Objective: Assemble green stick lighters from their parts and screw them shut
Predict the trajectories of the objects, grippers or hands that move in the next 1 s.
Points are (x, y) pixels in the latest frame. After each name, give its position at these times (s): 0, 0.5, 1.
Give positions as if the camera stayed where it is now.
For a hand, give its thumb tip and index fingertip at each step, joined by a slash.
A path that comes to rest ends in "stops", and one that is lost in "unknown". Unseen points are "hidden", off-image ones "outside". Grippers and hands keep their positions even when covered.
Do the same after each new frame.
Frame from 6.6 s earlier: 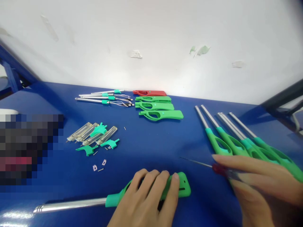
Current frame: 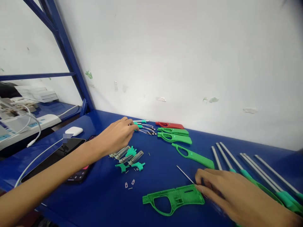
screwdriver with red and clear handle: (190, 180) (204, 187) (199, 170)
right hand: (199, 182)/(202, 189) (211, 189)/(200, 180) (200, 208)/(187, 186)

